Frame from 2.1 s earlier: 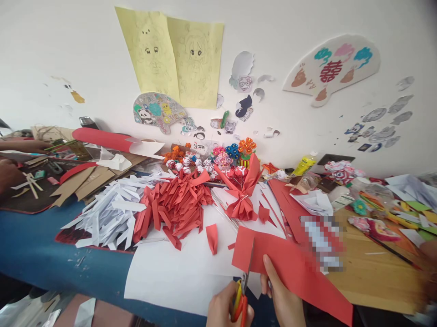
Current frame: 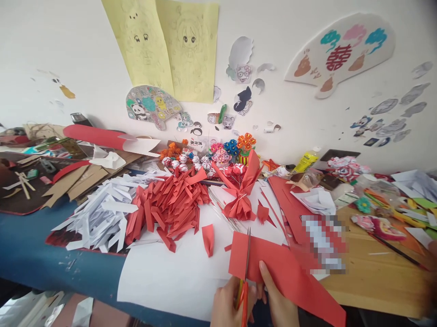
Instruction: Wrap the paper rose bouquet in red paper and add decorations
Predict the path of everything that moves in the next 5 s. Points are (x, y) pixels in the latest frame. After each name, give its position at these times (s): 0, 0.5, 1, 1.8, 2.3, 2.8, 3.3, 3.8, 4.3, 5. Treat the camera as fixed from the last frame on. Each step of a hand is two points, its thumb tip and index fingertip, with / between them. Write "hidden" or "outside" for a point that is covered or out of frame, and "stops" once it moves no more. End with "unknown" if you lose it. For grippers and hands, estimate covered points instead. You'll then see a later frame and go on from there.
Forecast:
scissors with red and yellow handles: (244, 280) (246, 271) (247, 287) (264, 262) (262, 253) stops
long red paper sheet: (287, 272) (296, 260) (284, 236) stops
small red paper rectangle: hidden (227, 250) (227, 250) (227, 250) (227, 246) (212, 258) (193, 250) (212, 253) (212, 239) (233, 226)
small pinched red paper petal: (208, 240) (208, 240) (208, 240) (208, 240) (208, 240) (208, 240) (219, 240) (232, 246) (226, 239) (218, 230)
left hand: (254, 283)/(252, 296) (260, 278)/(248, 294) (251, 311)/(247, 311) (224, 264)/(218, 253) (222, 258)/(219, 253) (213, 267)/(211, 271) (204, 246)/(192, 268) (221, 250)/(205, 267) (211, 240)/(195, 249) (223, 236)/(226, 235)
right hand: (259, 263)/(267, 296) (269, 245)/(272, 272) (280, 253)/(291, 249) (264, 251)/(267, 253) (275, 256)/(279, 246) (227, 237)/(228, 233) (222, 236)/(224, 244) (236, 245)/(239, 259) (219, 235)/(219, 238) (230, 238)/(228, 240)

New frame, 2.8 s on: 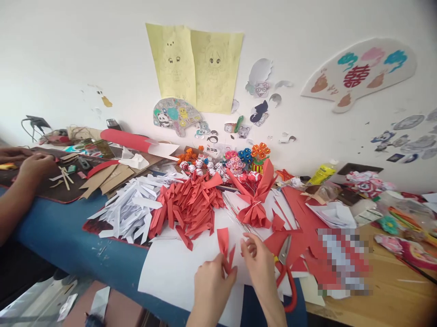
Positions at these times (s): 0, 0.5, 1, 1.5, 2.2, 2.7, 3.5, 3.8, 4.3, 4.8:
small red paper rectangle: (230, 258) (216, 246) (235, 250) (234, 237) (253, 228) (255, 228) (248, 167) (246, 169) (247, 172) (247, 173)
small pinched red paper petal: (223, 241) (236, 242) (250, 248) (243, 242) (234, 236) stops
left hand: (229, 268)/(227, 272) (224, 245)/(212, 264) (240, 250)/(225, 264) (231, 240)/(217, 246) (242, 238)/(245, 237) (249, 233)/(248, 245) (247, 176)/(245, 181) (247, 180)/(246, 183) (248, 181)/(247, 188) (249, 182)/(245, 191)
right hand: (244, 240)/(244, 237) (240, 237)/(242, 246) (255, 247)/(257, 261) (239, 235)/(237, 240) (250, 239)/(247, 242) (253, 238)/(249, 245) (247, 184)/(242, 183) (248, 183)/(244, 187) (249, 187)/(247, 187) (247, 187)/(245, 188)

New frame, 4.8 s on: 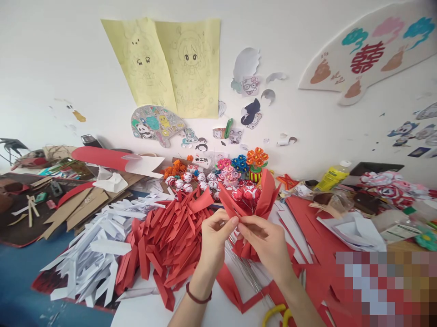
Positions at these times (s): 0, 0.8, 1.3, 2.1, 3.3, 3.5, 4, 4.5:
small red paper rectangle: (234, 207) (234, 208) (233, 211) (229, 214) (230, 218) stops
left hand: (239, 218)/(235, 229) (237, 219)/(236, 224) (239, 222)/(237, 224) (230, 222)/(231, 223) (226, 225)/(225, 219) (238, 237)/(232, 234) (231, 234)/(229, 227) (228, 226)/(228, 232)
right hand: (238, 223)/(236, 223) (238, 222)/(238, 226) (237, 223)/(238, 227) (232, 233)/(234, 234) stops

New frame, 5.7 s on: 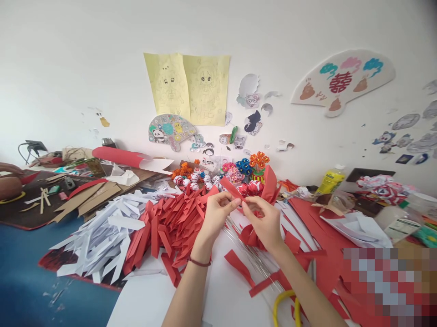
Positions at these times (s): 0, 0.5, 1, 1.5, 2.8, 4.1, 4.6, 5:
small red paper rectangle: (236, 193) (234, 194) (241, 197) (240, 198) (245, 198) (241, 198) stops
left hand: (244, 200)/(237, 203) (234, 195)/(226, 181) (240, 201)/(241, 203) (240, 199)/(241, 199) (240, 199)/(249, 199) (245, 201)/(244, 198) stops

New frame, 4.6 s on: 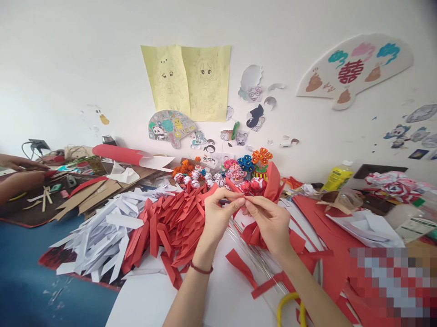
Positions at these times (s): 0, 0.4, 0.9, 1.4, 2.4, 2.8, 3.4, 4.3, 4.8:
small red paper rectangle: (241, 196) (240, 197) (242, 204) (240, 206) (245, 218) stops
left hand: (246, 199)/(243, 197) (245, 198)/(242, 197) (243, 198)/(242, 201) (238, 201)/(240, 206) (249, 202)/(248, 210) (251, 204)/(246, 210) (253, 206)/(249, 210) (253, 202)/(250, 206) (254, 199)/(246, 213)
right hand: (246, 202)/(242, 199) (245, 202)/(241, 199) (248, 202)/(243, 199) (243, 205)/(242, 204) (249, 206)/(251, 208) (251, 204)/(253, 207) (256, 201)/(256, 204) (254, 199)/(255, 201) (254, 199)/(256, 199)

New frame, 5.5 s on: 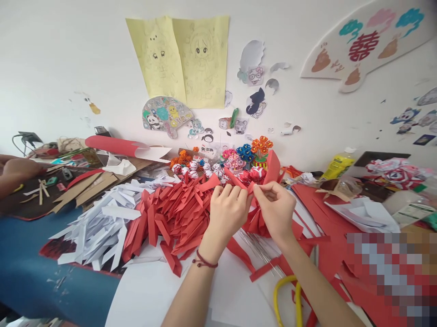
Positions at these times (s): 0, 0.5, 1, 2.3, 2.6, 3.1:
small red paper rectangle: (251, 193) (254, 192) (250, 194) (251, 208) (248, 206) (247, 193)
left hand: (252, 195)/(245, 199) (247, 199)/(246, 208) (242, 189)/(244, 192) (258, 195)/(251, 203) (251, 192)/(249, 199) (246, 190)/(245, 195)
right hand: (254, 185)/(256, 191) (260, 186)/(261, 193) (258, 184)/(258, 184) (254, 196)/(254, 197) (250, 193)/(253, 190) (251, 189)/(248, 192)

